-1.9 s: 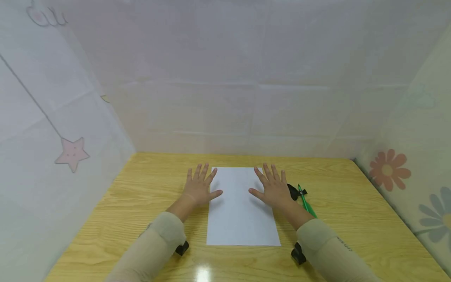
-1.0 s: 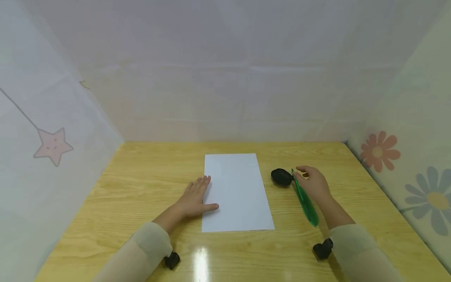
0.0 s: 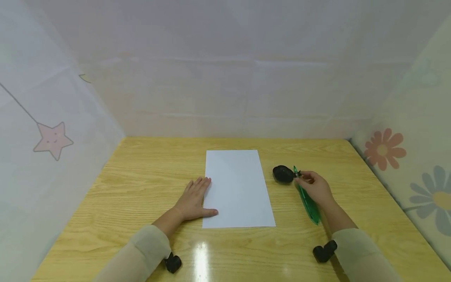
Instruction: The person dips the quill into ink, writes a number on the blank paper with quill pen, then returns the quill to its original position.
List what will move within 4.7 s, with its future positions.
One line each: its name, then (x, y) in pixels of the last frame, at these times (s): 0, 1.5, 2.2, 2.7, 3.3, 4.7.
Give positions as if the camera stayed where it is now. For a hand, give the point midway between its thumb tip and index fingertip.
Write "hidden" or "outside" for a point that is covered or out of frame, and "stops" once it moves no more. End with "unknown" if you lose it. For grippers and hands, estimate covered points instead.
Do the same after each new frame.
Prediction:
green feather quill pen: (306, 196) (308, 196) (303, 193) (296, 192) (287, 187) (320, 164)
right hand: (303, 176) (307, 176) (304, 171) (301, 169) stops

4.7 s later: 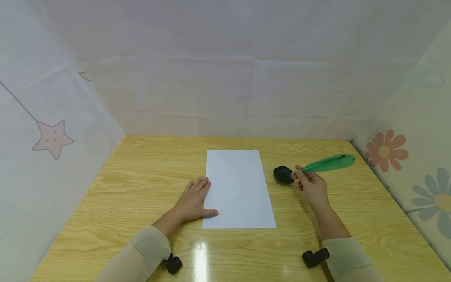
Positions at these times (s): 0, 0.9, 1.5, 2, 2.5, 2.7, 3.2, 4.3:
green feather quill pen: (322, 165) (326, 168) (325, 169) (326, 169) (318, 166) (316, 165) (311, 164) (290, 163)
right hand: (301, 169) (300, 169) (301, 170) (300, 170) (297, 171) (296, 171) (293, 172) (269, 166)

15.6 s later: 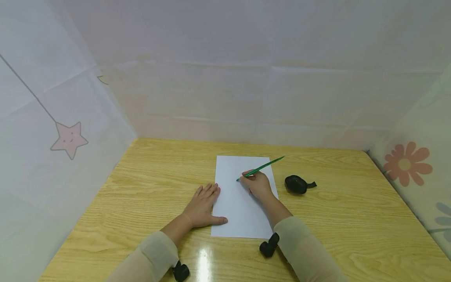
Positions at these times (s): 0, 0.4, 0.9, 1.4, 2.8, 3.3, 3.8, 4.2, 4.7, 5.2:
green feather quill pen: (260, 168) (259, 168) (259, 170) (260, 170) (259, 174) (260, 174) (260, 176) stops
right hand: (245, 178) (245, 179) (245, 180) (245, 182) (245, 186) (246, 188) (246, 189) (246, 191) stops

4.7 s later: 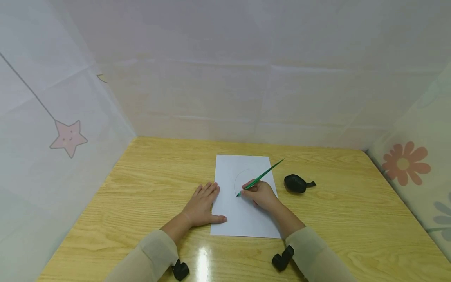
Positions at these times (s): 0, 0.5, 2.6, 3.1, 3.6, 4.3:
green feather quill pen: (260, 177) (261, 178) (266, 183) (269, 182) (272, 183) (276, 183)
right hand: (246, 192) (247, 193) (254, 200) (256, 200) (259, 200) (263, 200)

